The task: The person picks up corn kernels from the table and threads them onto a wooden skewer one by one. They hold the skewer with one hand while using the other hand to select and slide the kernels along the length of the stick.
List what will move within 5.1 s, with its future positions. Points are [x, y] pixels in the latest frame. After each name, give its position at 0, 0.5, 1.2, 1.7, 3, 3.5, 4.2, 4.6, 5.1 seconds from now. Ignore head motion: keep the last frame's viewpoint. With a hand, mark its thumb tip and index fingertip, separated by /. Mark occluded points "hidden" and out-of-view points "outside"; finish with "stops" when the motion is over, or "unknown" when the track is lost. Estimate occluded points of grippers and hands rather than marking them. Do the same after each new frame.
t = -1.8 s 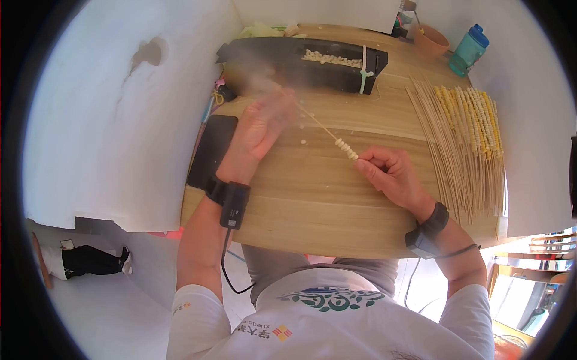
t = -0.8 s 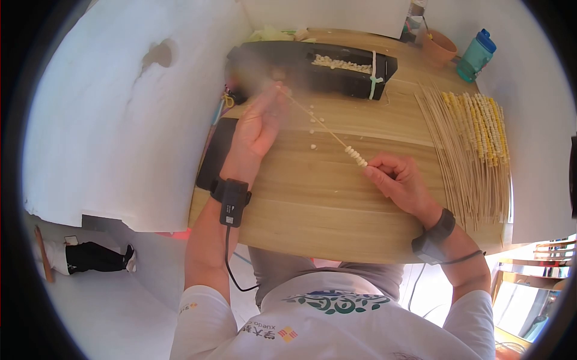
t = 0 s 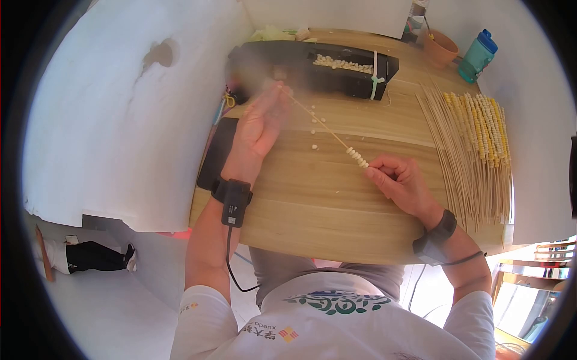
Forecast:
wooden skewer with corn kernels: [334, 134] [334, 134] [335, 132] [335, 134] [336, 119] [335, 116] [342, 121] [336, 123] [331, 132]
pale corn kernel: [284, 88] [286, 88] [288, 89] [288, 92] [353, 136] [354, 135] hidden hidden hidden
left hand: [273, 89]/[279, 82] [273, 91]/[280, 82] [274, 88]/[281, 81] [273, 89]/[279, 88] [344, 134]/[350, 132] [344, 131]/[350, 130] [313, 146]/[310, 144] [284, 98]/[289, 95] [267, 90]/[271, 82]

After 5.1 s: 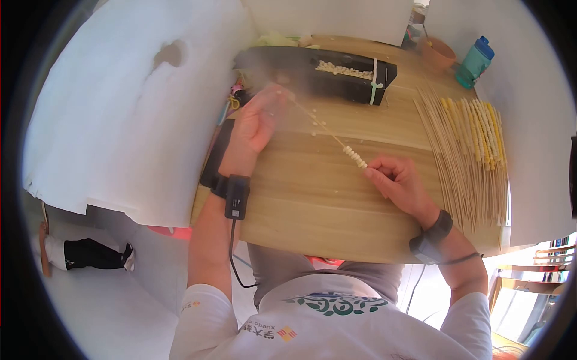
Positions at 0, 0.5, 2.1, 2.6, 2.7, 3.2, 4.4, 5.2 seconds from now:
pale corn kernel: [280, 92] [285, 92] [284, 91] [284, 91] [284, 91] [287, 92] [287, 95] [293, 101]
left hand: [271, 93]/[275, 86] [274, 94]/[279, 84] [278, 95]/[281, 83] [278, 95]/[281, 83] [278, 94]/[281, 83] [282, 94]/[287, 86] [278, 93]/[283, 93] [282, 96]/[287, 97]

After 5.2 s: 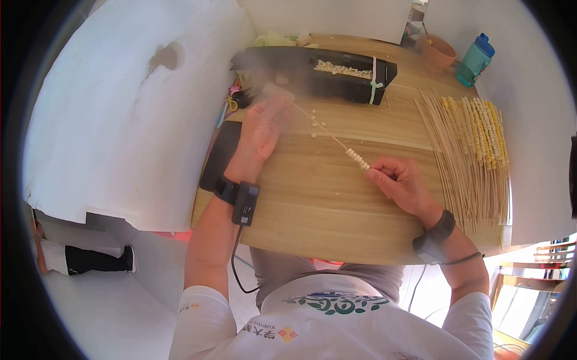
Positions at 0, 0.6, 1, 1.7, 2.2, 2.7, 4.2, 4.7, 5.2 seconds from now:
wooden skewer with corn kernels: [333, 136] [335, 128] [333, 127] [348, 120] [343, 124] [342, 126] [332, 132] stops
pale corn kernel: [291, 103] [335, 127] [351, 144] hidden hidden hidden hidden hidden hidden
left hand: [280, 98]/[286, 99] [326, 123]/[333, 124] [343, 140]/[348, 140] [305, 115]/[312, 110] [297, 126]/[303, 123] [308, 133]/[312, 129] [285, 101]/[287, 95] stops
right hand: [370, 172]/[372, 180] [371, 168]/[371, 176] [372, 169]/[372, 176] [378, 161]/[378, 170] [374, 163]/[377, 173] [374, 164]/[376, 174] [371, 171]/[371, 178] stops

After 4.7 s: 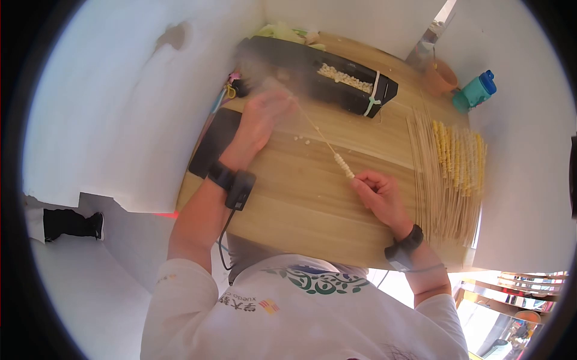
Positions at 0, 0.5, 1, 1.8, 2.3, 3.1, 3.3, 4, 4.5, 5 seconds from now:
wooden skewer with corn kernels: [325, 139] [324, 139] [323, 139] [324, 139] [325, 139] [325, 140] [326, 139] [325, 139] [327, 133] [330, 129]
pale corn kernel: [292, 99] [290, 97] [289, 96] [292, 98] [292, 97] [294, 97] [294, 94] hidden hidden [341, 147]
left hand: [286, 101]/[287, 95] [286, 100]/[286, 94] [287, 99]/[287, 94] [288, 100]/[288, 95] [290, 100]/[290, 96] [291, 98]/[291, 94] [288, 95]/[290, 91] [281, 97]/[290, 95] [317, 123]/[324, 124] [335, 143]/[339, 145]

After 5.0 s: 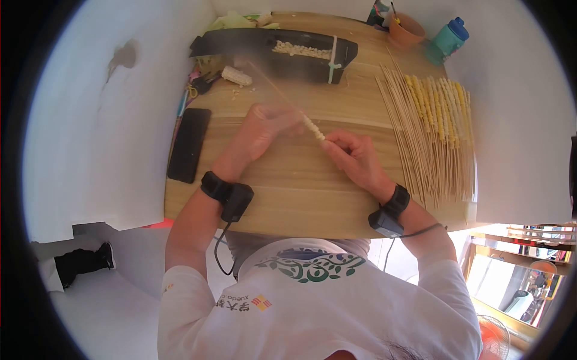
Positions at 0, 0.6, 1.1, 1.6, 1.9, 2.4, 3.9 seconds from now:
wooden skewer with corn kernels: [289, 103] [300, 102] [297, 101] [286, 112] stops
left hand: [297, 115]/[304, 116] [260, 96]/[260, 90] [271, 106]/[270, 102] [230, 82]/[232, 74] stops

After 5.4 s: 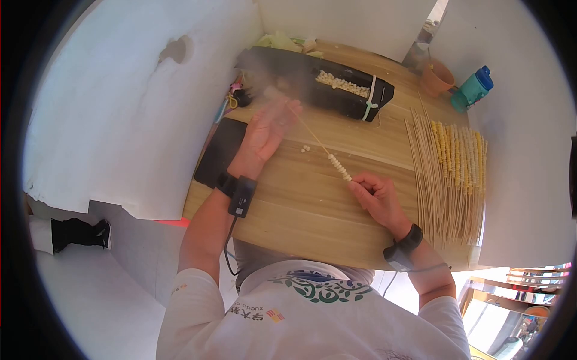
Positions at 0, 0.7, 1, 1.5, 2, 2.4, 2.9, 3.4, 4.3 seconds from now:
wooden skewer with corn kernels: [321, 145] [322, 146] [323, 144] [329, 137] [329, 135] [334, 130] [333, 133] [332, 135] [320, 145]
pale corn kernel: [288, 105] [292, 108] [304, 117] [326, 135] [338, 148] hidden hidden hidden hidden
left hand: [278, 102]/[286, 98] [281, 104]/[291, 101] [290, 111]/[301, 108] [318, 130]/[326, 130] [332, 146]/[337, 146] [317, 131]/[325, 137] [301, 129]/[304, 126] [305, 149]/[305, 145] [268, 102]/[274, 96]
right hand: [351, 185]/[351, 189] [352, 186]/[352, 190] [352, 184]/[351, 189] [356, 181]/[353, 183] [355, 179]/[354, 183] [360, 175]/[355, 181] [359, 176]/[354, 183] [357, 177]/[354, 184] [352, 186]/[351, 190]

